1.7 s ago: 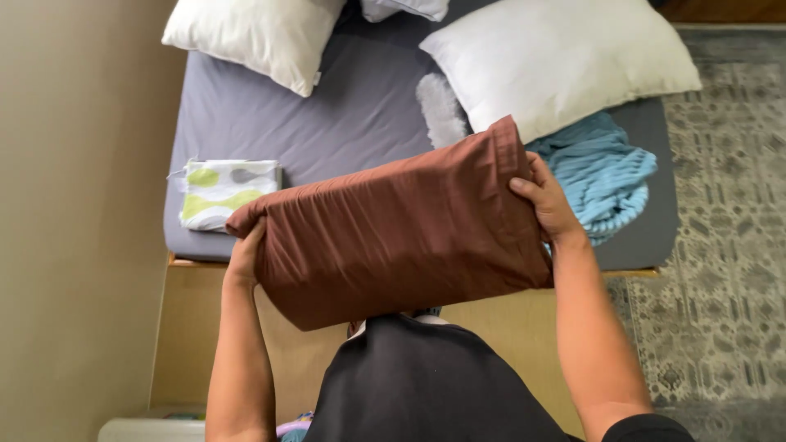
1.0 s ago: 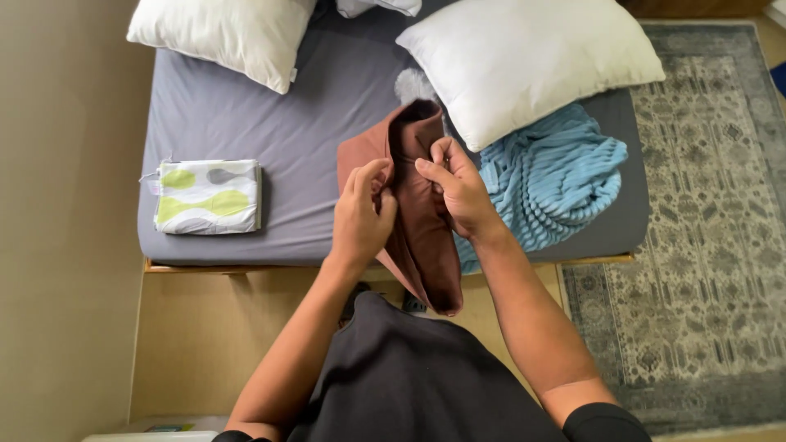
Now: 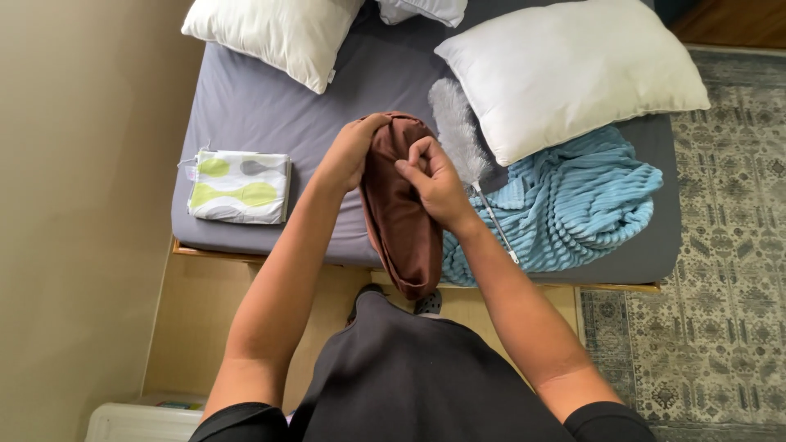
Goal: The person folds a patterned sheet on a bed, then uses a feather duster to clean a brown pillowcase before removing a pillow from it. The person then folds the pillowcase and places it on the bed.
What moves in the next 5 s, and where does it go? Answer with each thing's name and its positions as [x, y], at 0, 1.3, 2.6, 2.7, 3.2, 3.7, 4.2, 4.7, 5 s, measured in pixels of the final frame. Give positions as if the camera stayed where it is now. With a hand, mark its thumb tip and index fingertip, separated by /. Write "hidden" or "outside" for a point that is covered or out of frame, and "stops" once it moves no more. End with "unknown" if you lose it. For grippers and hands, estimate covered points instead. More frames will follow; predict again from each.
brown pillowcase: [399, 211] [368, 213] [422, 210] [414, 213] [422, 227] [432, 223] [412, 222] [469, 210] [405, 222]
white contoured foam pillow: hidden [349, 150] [440, 138] [431, 140] [455, 154] [477, 146] [451, 147] [430, 152] [433, 158]
left hand: [386, 115]/[394, 118] [362, 200]/[358, 175] [377, 190]/[398, 168] [393, 178]/[411, 169] [368, 195]/[403, 173] [407, 188]/[425, 167] [389, 187]/[394, 178] [373, 184]/[355, 162] [359, 183]/[347, 162]
right hand: [399, 164]/[414, 163] [384, 164]/[386, 139] [473, 184]/[458, 154] [454, 193]/[439, 159] [445, 192]/[444, 189] [445, 186]/[460, 193] [423, 212]/[417, 190] [403, 218]/[406, 205] [407, 213]/[411, 198]

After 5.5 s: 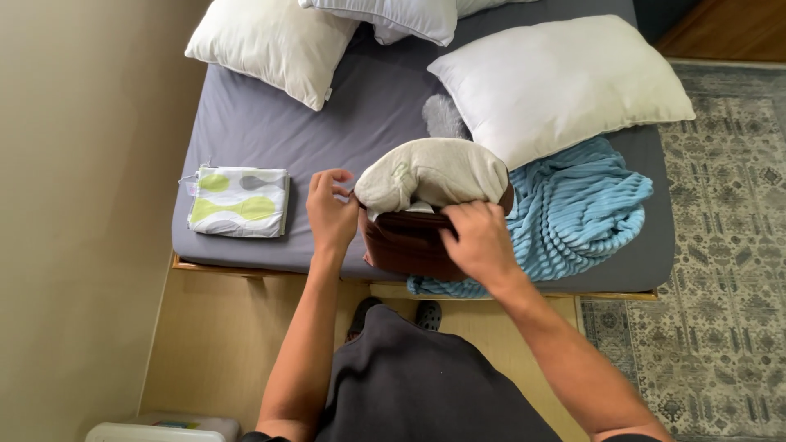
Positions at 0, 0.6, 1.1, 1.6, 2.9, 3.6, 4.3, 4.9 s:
brown pillowcase: [415, 243] [422, 257] [433, 251] [457, 238] [399, 260] [478, 189] [396, 248] [372, 237]
white contoured foam pillow: [432, 174] [407, 209] [422, 207] [433, 220] [457, 219] [452, 167] [389, 162] [275, 241]
left hand: [359, 191]/[350, 176] [455, 228]/[448, 151] [413, 211]/[416, 175] [411, 213]/[409, 197] [414, 222]/[414, 209] [438, 243]/[410, 189] [358, 212]/[336, 168] [274, 262]/[273, 259]
right hand: [438, 232]/[444, 213] [441, 252]/[444, 238] [460, 232]/[463, 214] [475, 205]/[478, 201] [421, 245]/[465, 234] [439, 218]/[454, 196] [415, 245]/[414, 225] [446, 259]/[441, 265]

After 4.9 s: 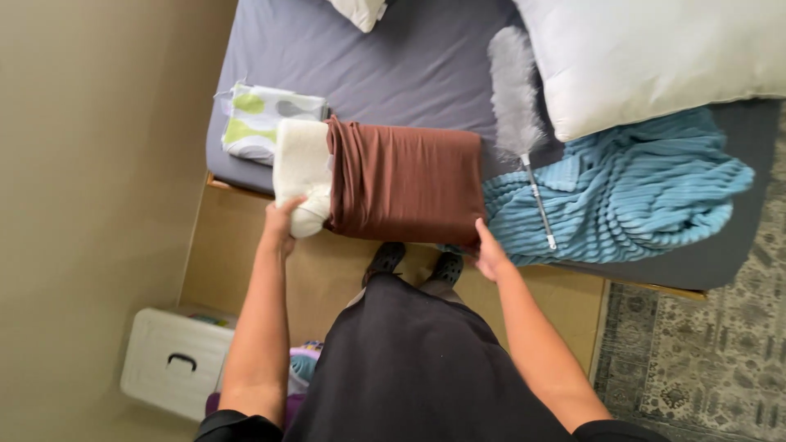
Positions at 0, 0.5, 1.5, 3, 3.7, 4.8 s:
brown pillowcase: [405, 184] [386, 204] [441, 205] [460, 225] [439, 201] [437, 171]
white contoured foam pillow: [305, 174] [276, 226] [334, 187] [434, 98] [401, 186] [373, 252]
left hand: [302, 198]/[301, 193] [267, 228]/[281, 223] [319, 208]/[324, 213] [411, 147]/[406, 128] [362, 273]/[375, 251] [388, 267]/[392, 231]
right hand: [480, 221]/[472, 225] [478, 180]/[465, 191] [533, 235]/[526, 243] [475, 204]/[463, 210] [454, 134]/[454, 130] [438, 156]/[445, 168]

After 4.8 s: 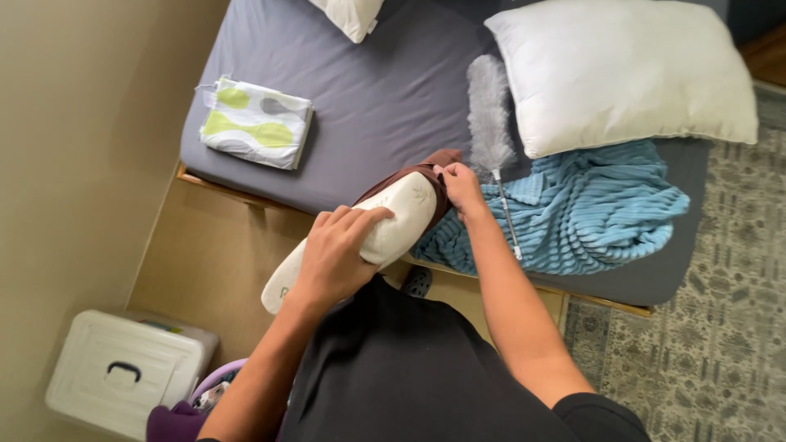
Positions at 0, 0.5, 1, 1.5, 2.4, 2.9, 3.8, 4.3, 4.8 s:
brown pillowcase: [432, 178] [440, 193] [432, 210] [431, 202] [434, 213] [448, 199] [501, 137] [491, 141] [480, 136]
white contoured foam pillow: [368, 233] [368, 236] [392, 152] [406, 119] [491, 104] [467, 112] [403, 135] [408, 188] [399, 196]
left hand: [381, 251]/[388, 214] [361, 269]/[363, 228] [360, 219]/[345, 201] [368, 133]/[372, 127] [476, 168]/[510, 147] [511, 87]/[506, 48] [375, 91]/[339, 89] [381, 223]/[360, 195] [374, 237]/[354, 214]
right hand: [435, 165]/[440, 176] [441, 172]/[439, 179] [448, 189]/[447, 195] [424, 216]/[421, 228] [464, 209]/[457, 217] [486, 193]/[477, 202] [498, 169]/[501, 183] [496, 157]/[492, 162] [458, 169]/[463, 170]

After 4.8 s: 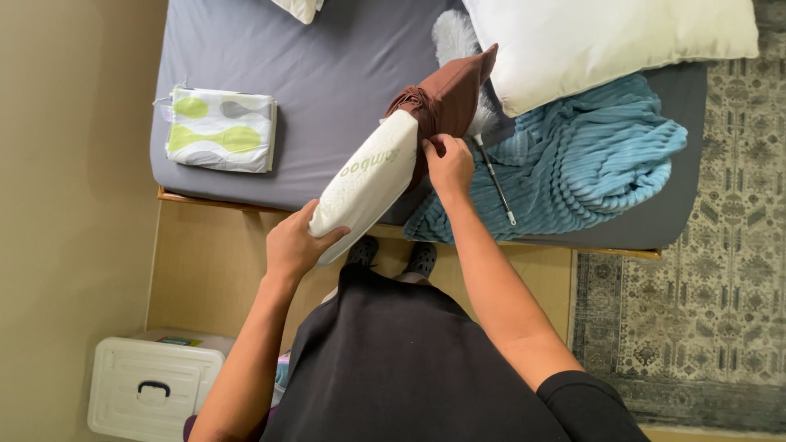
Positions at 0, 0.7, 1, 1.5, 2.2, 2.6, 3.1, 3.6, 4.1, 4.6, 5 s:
brown pillowcase: [445, 101] [441, 103] [458, 120] [457, 159] [446, 156] [506, 159] [578, 123] [552, 161] [491, 172] [462, 227] [441, 167]
white contoured foam pillow: [366, 182] [369, 195] [333, 193] [364, 247] [304, 242] [336, 201] [237, 151] [477, 32] outside stops
left hand: [347, 229]/[324, 208] [353, 243]/[333, 223] [254, 213]/[249, 210] [393, 219]/[387, 177] [394, 206]/[387, 189] [350, 229]/[372, 187] [237, 187]/[235, 165] outside [514, 287]/[573, 241] [483, 184]/[488, 189] [381, 99]/[382, 82]
right hand: [427, 140]/[434, 140] [434, 132]/[427, 137] [474, 116]/[465, 133] [404, 191]/[421, 200] [410, 199]/[429, 207] [623, 108]/[599, 134] [778, 185]/[754, 182] [624, 184]/[614, 173] [505, 255]/[500, 266] [500, 225]/[483, 219] [573, 216]/[563, 201]

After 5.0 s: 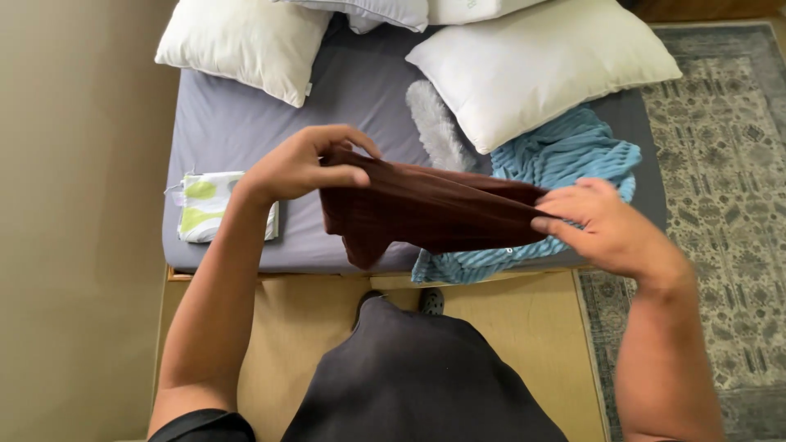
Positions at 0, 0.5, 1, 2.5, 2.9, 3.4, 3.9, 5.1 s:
brown pillowcase: [424, 211] [462, 229] [453, 246] [381, 205] [361, 119] [371, 199] [369, 240] [386, 265]
left hand: [366, 166]/[364, 154] [419, 207]/[428, 154] [372, 203]/[356, 194] [290, 161]/[273, 149] [268, 91]/[243, 85] [320, 291]/[322, 286] [334, 343]/[333, 341] [333, 337]/[335, 332]
right hand: [539, 230]/[529, 221] [510, 205]/[513, 199] [548, 219]/[570, 227] [499, 129]/[491, 115] [487, 41]/[493, 47] [454, 263]/[451, 259] [456, 306]/[455, 305] [468, 319]/[469, 328]

